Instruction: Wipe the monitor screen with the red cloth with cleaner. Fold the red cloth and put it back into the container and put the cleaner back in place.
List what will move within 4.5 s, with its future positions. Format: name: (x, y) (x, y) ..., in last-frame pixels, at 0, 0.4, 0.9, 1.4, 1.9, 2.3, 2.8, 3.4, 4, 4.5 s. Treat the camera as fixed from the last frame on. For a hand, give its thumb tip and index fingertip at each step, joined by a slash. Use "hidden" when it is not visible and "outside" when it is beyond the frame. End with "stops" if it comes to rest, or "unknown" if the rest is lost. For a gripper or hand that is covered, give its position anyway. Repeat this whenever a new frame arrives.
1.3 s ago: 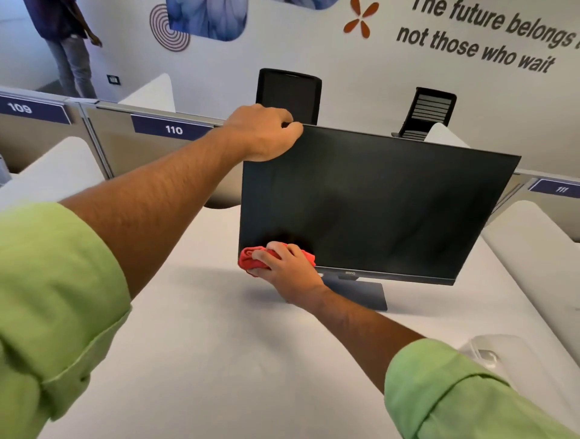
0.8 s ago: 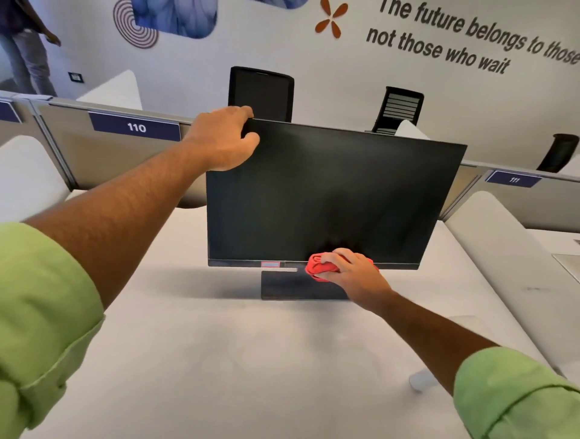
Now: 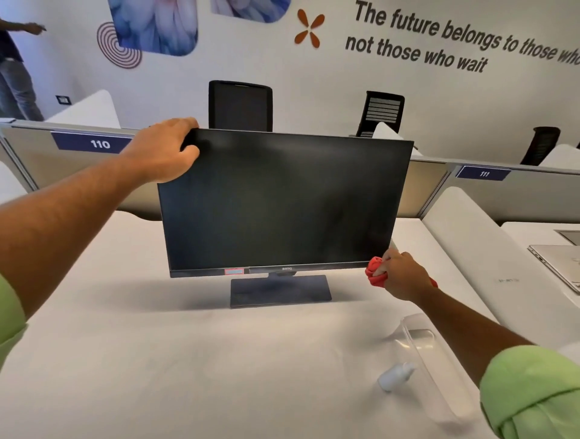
red cloth: (381, 272) (377, 287) (335, 338) (320, 386) (349, 422) (367, 424) (385, 420) (370, 380) (453, 336) (441, 342)
left hand: (193, 147)/(198, 129) (195, 149)/(198, 130) (293, 329)/(292, 285) (310, 403)/(319, 365) (322, 376)/(337, 368) (344, 375)/(342, 367) (358, 394)/(350, 382) (337, 381)/(348, 360) (385, 317)/(376, 323) (440, 332)/(429, 312)
right hand: (378, 282)/(382, 268) (373, 287)/(365, 276) (344, 339)/(331, 306) (336, 394)/(328, 365) (392, 383)/(385, 360) (398, 405)/(387, 382) (425, 359)/(419, 353) (400, 393)/(403, 370) (467, 334)/(474, 322) (496, 360)/(487, 337)

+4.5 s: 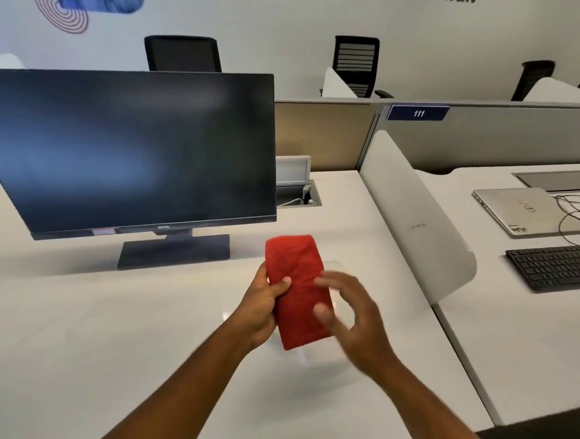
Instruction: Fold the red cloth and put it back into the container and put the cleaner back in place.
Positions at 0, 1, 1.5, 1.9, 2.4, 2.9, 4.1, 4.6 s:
red cloth: (298, 290) (314, 316) (310, 317) (316, 316) stops
small white cleaner spray bottle: (241, 336) (241, 336) (241, 336) (241, 336) (211, 348) (229, 331) (340, 282) (333, 271)
left hand: (291, 279)/(289, 260) (302, 319)/(300, 293) (301, 325)/(299, 300) (226, 335)/(233, 322) (169, 366)/(174, 342) (184, 356)/(183, 325) (297, 310)/(284, 281) (297, 310)/(283, 280)
right hand: (315, 302)/(317, 279) (323, 311)/(318, 291) (307, 311)/(329, 281) (268, 308)/(268, 299) (210, 354)/(209, 331) (227, 338)/(228, 317) (341, 287)/(341, 274) (330, 271)/(334, 255)

